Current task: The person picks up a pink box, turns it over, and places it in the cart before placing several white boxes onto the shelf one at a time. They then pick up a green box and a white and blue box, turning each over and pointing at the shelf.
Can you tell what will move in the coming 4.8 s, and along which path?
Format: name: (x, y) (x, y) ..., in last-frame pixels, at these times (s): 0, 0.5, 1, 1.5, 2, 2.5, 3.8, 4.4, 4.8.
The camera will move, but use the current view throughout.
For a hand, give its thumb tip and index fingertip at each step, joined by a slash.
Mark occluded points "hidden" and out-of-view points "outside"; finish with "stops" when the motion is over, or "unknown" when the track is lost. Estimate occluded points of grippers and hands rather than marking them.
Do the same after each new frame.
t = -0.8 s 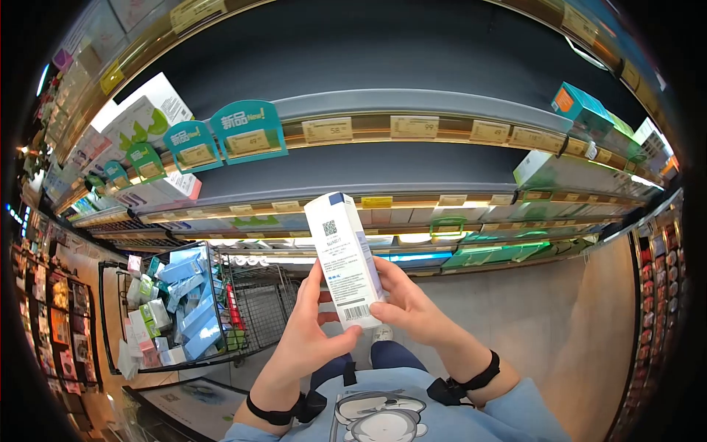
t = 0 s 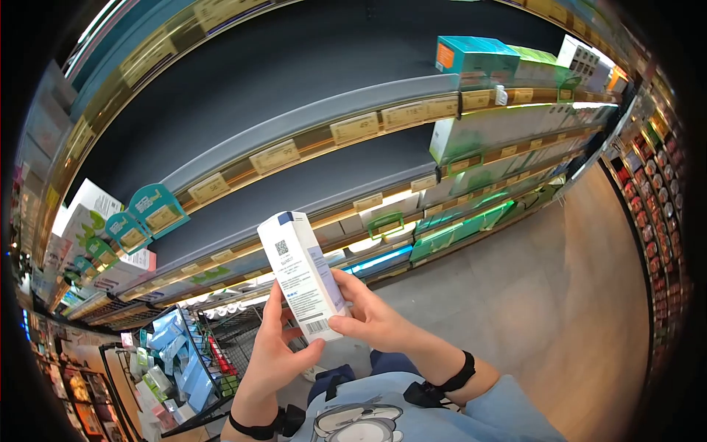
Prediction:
white and blue box: (304, 277) (337, 268) (316, 266) (231, 251) (246, 173) (241, 163) (137, 223) (123, 272) (158, 292)
left hand: (322, 343)/(285, 278) (351, 333)/(313, 264) (325, 335)/(295, 262) (267, 343)/(223, 240) (293, 265)/(233, 172) (299, 240)/(227, 166) (155, 283)/(137, 217) (141, 325)/(124, 271) (166, 344)/(156, 289)
right hand: (331, 320)/(325, 271) (362, 312)/(356, 262) (333, 315)/(340, 265) (242, 322)/(265, 247) (337, 101)/(374, 6) (295, 95)/(282, 14) (156, 150)/(129, 87) (165, 186)/(140, 145) (304, 266)/(293, 235)

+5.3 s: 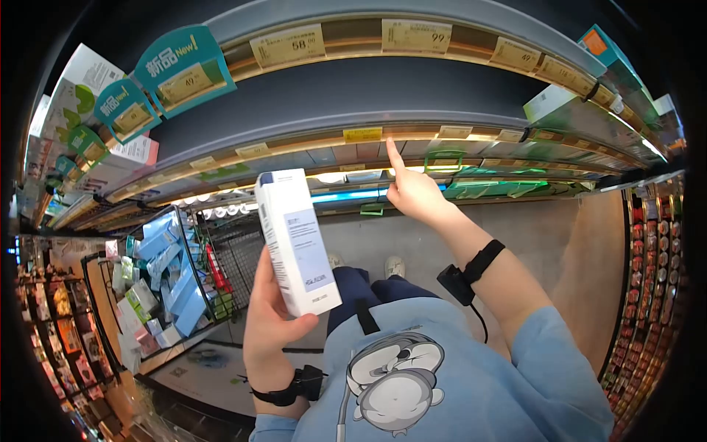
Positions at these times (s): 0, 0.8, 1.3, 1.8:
white and blue box: (298, 243) (352, 266) (353, 262) (340, 243)
left hand: (319, 317)/(281, 238) (374, 314)/(344, 261) (379, 309)/(347, 257) (374, 297)/(329, 235)
right hand: (396, 188)/(395, 137) (396, 192)/(392, 144) (383, 186)/(366, 143) (363, 240)/(344, 213)

